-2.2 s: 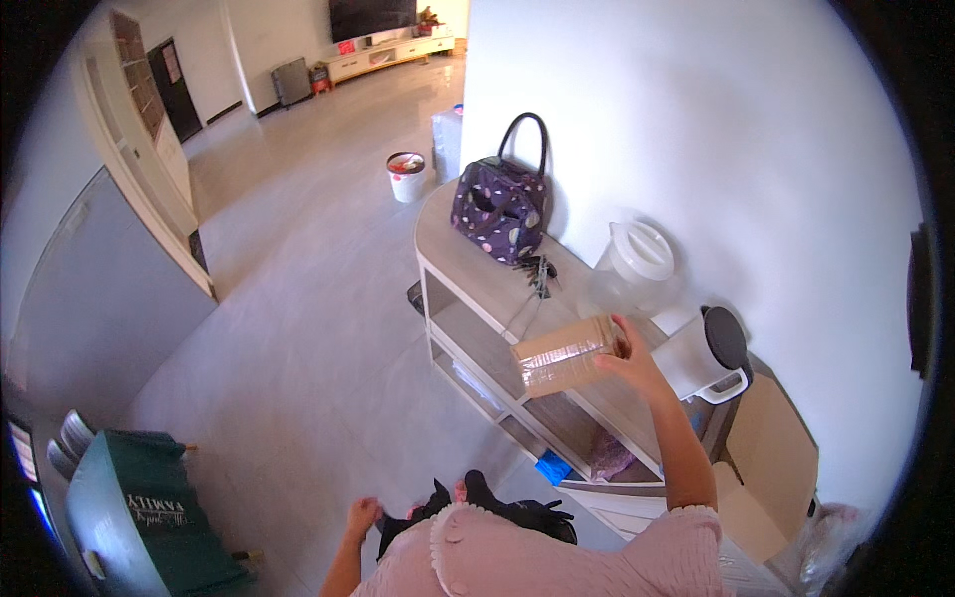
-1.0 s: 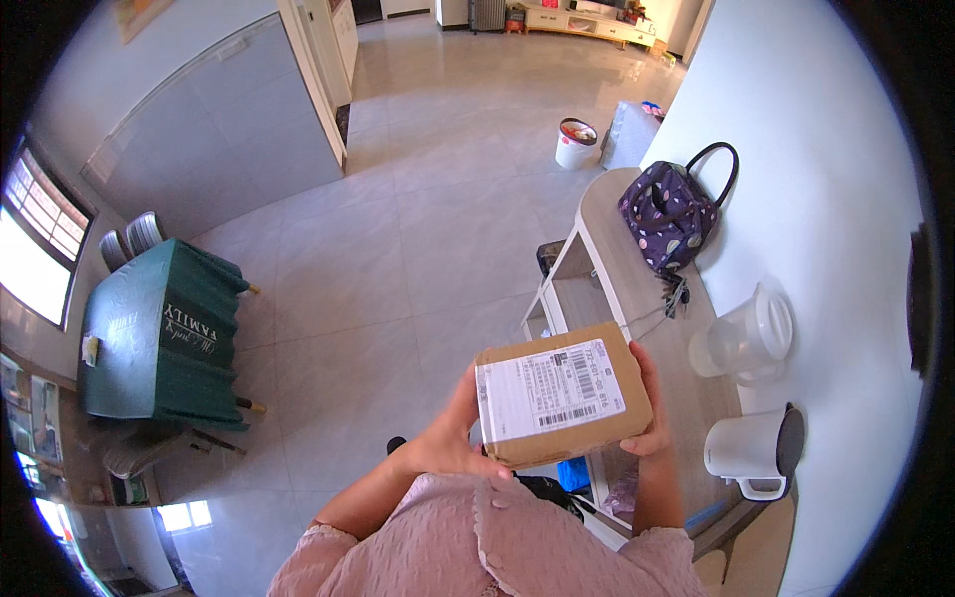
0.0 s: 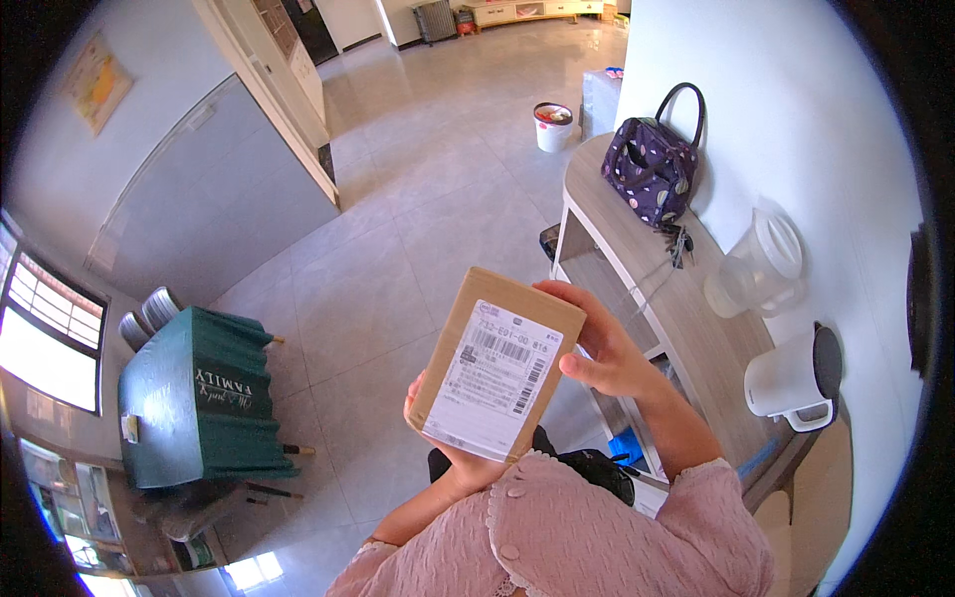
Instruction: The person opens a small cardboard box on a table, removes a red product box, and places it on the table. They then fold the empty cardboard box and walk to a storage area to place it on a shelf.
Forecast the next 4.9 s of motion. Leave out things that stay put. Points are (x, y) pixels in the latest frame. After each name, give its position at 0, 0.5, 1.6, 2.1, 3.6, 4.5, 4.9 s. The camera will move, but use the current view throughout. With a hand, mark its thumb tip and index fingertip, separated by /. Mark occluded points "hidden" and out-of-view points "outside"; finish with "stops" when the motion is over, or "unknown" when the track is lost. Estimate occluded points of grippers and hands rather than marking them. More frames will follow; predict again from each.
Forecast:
small brown cardboard box: (495, 366) (501, 343) (566, 264) (580, 244) (636, 223) stops
bunch of keys with cord: (677, 243) (677, 243) (677, 243) (677, 243) (641, 252) (680, 255) (669, 264)
left hand: (526, 428)/(430, 399) (535, 406)/(440, 379) (542, 285)/(539, 276) (575, 244)/(573, 250) (617, 244)/(635, 223) stops
right hand: (555, 368)/(550, 285) (560, 393)/(577, 317) (566, 297)/(603, 254) (671, 276)/(673, 273) (647, 248)/(649, 233) (647, 256)/(646, 237) (665, 270)/(667, 262)

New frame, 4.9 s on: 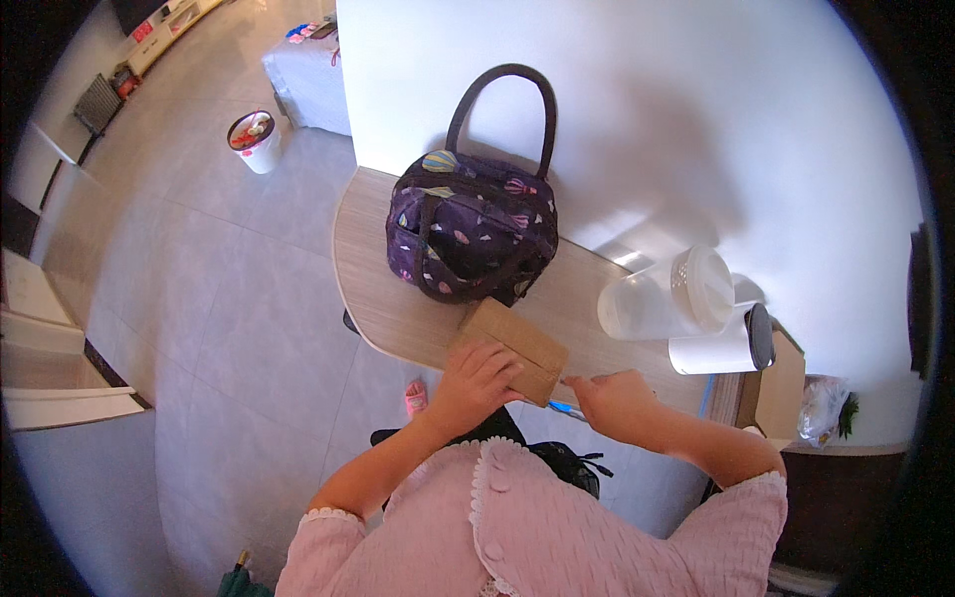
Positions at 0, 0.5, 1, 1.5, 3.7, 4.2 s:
bunch of keys with cord: (585, 384) (590, 369) (595, 354) (598, 372) (570, 297) (570, 297)
left hand: (514, 396)/(516, 369) (514, 396)/(515, 370) (516, 399)/(517, 378) (516, 398)/(522, 372) (504, 375)/(461, 327) (504, 364)/(461, 332)
right hand: (587, 400)/(579, 378) (525, 375)/(513, 339) (520, 377)/(510, 346) (570, 396)/(551, 367) (512, 382)/(513, 339) (513, 381)/(513, 340)

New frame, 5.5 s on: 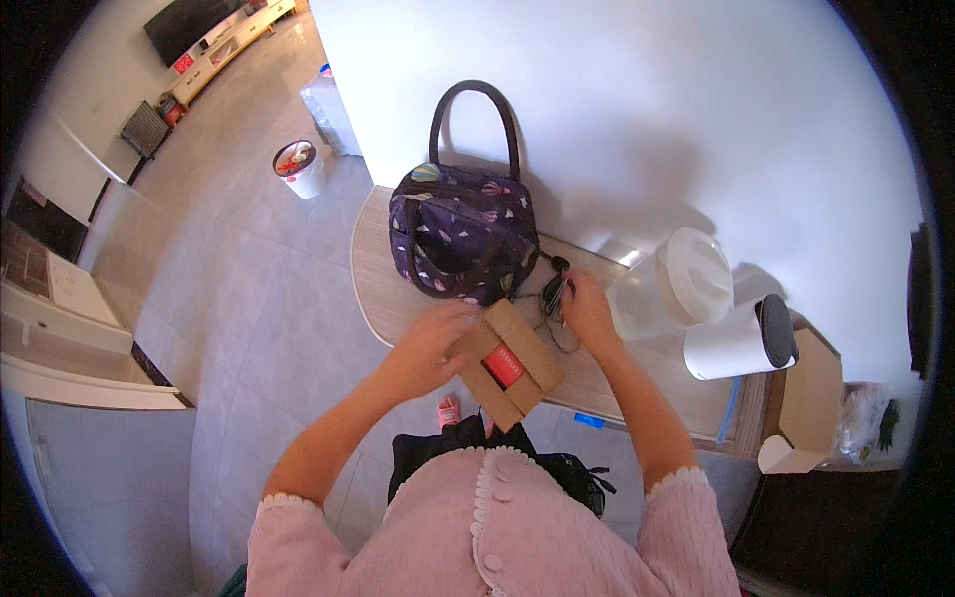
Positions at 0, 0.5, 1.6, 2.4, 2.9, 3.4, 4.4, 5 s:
small brown cardboard box: (503, 366) (501, 367) (499, 363) (493, 352) (474, 347) (488, 349) stops
red product box: (503, 366) hidden hidden (494, 353) hidden hidden (477, 338) (488, 343)
bunch of keys with cord: (558, 291) (550, 318) (534, 419) (559, 391) (577, 413) (540, 416) (557, 398) (568, 286)
left hand: (470, 362)/(476, 323) (521, 380)/(538, 343) (532, 363)/(543, 335) (486, 368)/(499, 311) (503, 404)/(482, 368) (520, 400)/(515, 362) (521, 399)/(517, 369) (487, 394)/(500, 365)
right hand: (563, 287)/(566, 272) (557, 293)/(556, 285) (543, 370)/(537, 379) (559, 376)/(557, 381) (572, 388)/(567, 393) (538, 382)/(534, 392) (558, 343)/(551, 353) (507, 282)/(510, 274)

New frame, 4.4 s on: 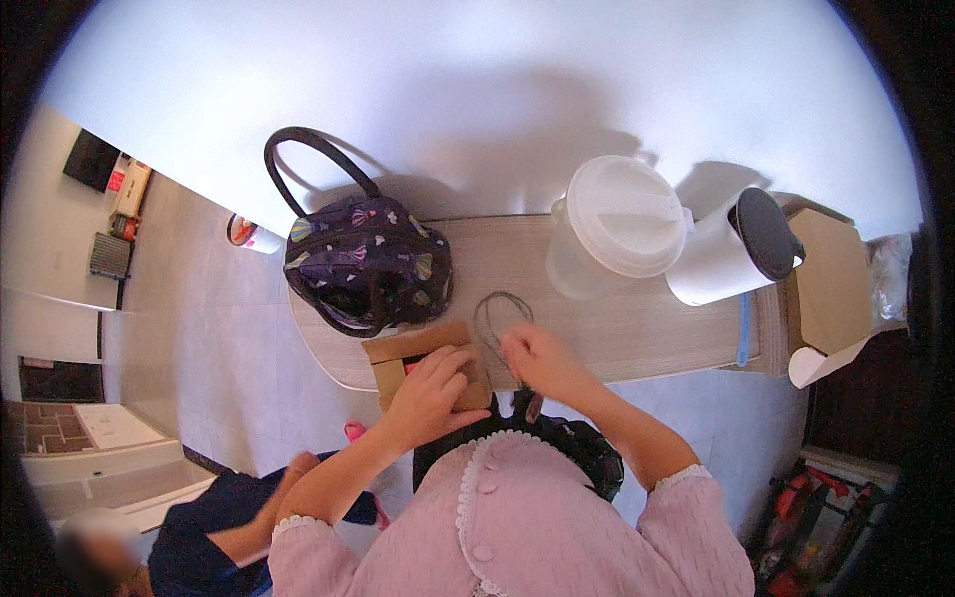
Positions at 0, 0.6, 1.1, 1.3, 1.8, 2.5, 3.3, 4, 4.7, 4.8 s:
small brown cardboard box: (427, 372) (430, 369) (439, 378) (441, 370) (448, 384) (457, 376) (468, 371) (469, 369) stops
red product box: (413, 366) (428, 366) (436, 375) (435, 369) (448, 384) (457, 376) (443, 371) (448, 370) (443, 370) (435, 371)
bunch of keys with cord: (525, 393) (502, 261) stops
left hand: (482, 409)/(464, 384) (447, 414)/(447, 383) (450, 432)/(450, 431) (460, 425)/(458, 421) (353, 397)/(366, 399) (436, 378)/(411, 355) (433, 404)/(425, 346) (440, 382)/(430, 326) (439, 376)/(424, 319) (438, 383)/(422, 321)
right hand: (502, 339)/(501, 348) (427, 294)/(430, 282) (450, 321)/(462, 317) (452, 319)/(458, 316) (511, 342)/(510, 327) (475, 389)/(505, 367) (476, 391)/(471, 366) (471, 394)/(464, 355) (465, 393)/(455, 353) (461, 398)/(448, 352)

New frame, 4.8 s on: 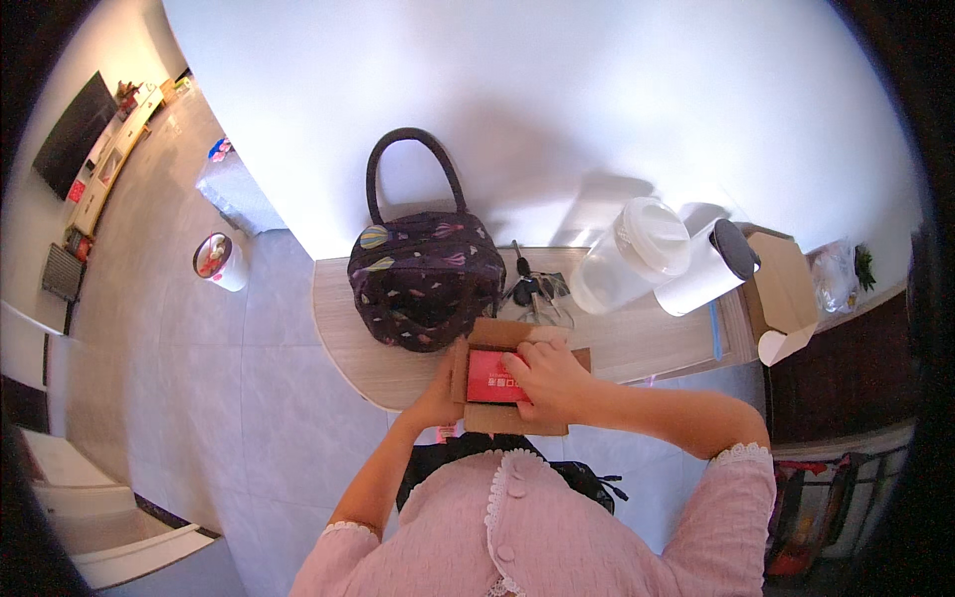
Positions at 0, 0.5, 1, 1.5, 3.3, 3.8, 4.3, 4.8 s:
small brown cardboard box: (513, 376) (511, 396) (534, 409) (336, 334) (248, 445) (250, 453) (258, 435) (470, 415)
red product box: (500, 378) (531, 353) (544, 328) (518, 261) (467, 309) (436, 378) (409, 369) (376, 366)
left hand: (480, 400)/(466, 340) (476, 424)/(470, 361) (485, 432)/(481, 365) (363, 367)/(409, 336) (283, 486)/(301, 436) (277, 495)/(294, 442) (284, 503)/(289, 443) (432, 462)/(407, 409)
right hand: (525, 399)/(512, 358) (570, 374)/(555, 313) (582, 313)/(567, 285) (577, 212)/(559, 254) (498, 315)/(486, 278) (453, 415)/(445, 359) (430, 391)/(420, 354) (575, 381)/(561, 350)

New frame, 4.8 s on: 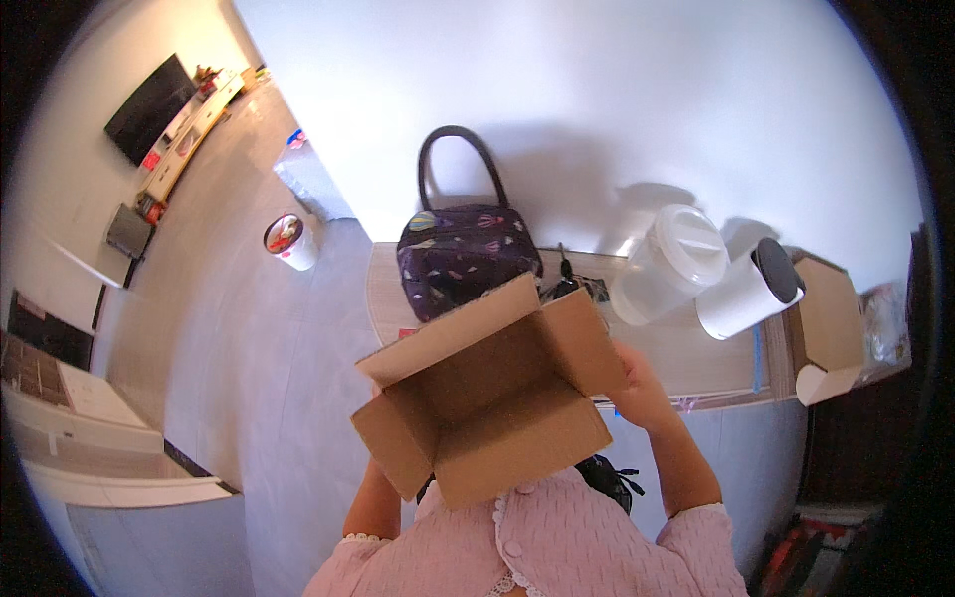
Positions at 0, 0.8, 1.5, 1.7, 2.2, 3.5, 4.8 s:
small brown cardboard box: (485, 391) (623, 400) (575, 394) (578, 388) (607, 375) (580, 375) (510, 409)
left hand: (442, 431)/(432, 381) (538, 410)/(519, 373) (552, 377)/(549, 360) (551, 370)/(553, 356) (559, 361)/(564, 345) (543, 344)/(543, 330) (467, 401)/(484, 387)
right hand: (587, 372)/(579, 342) (650, 446)/(672, 383) (652, 377)/(654, 346) (663, 361)/(660, 346) (657, 371)/(654, 360) (706, 383)/(713, 375) (574, 279)/(581, 276)

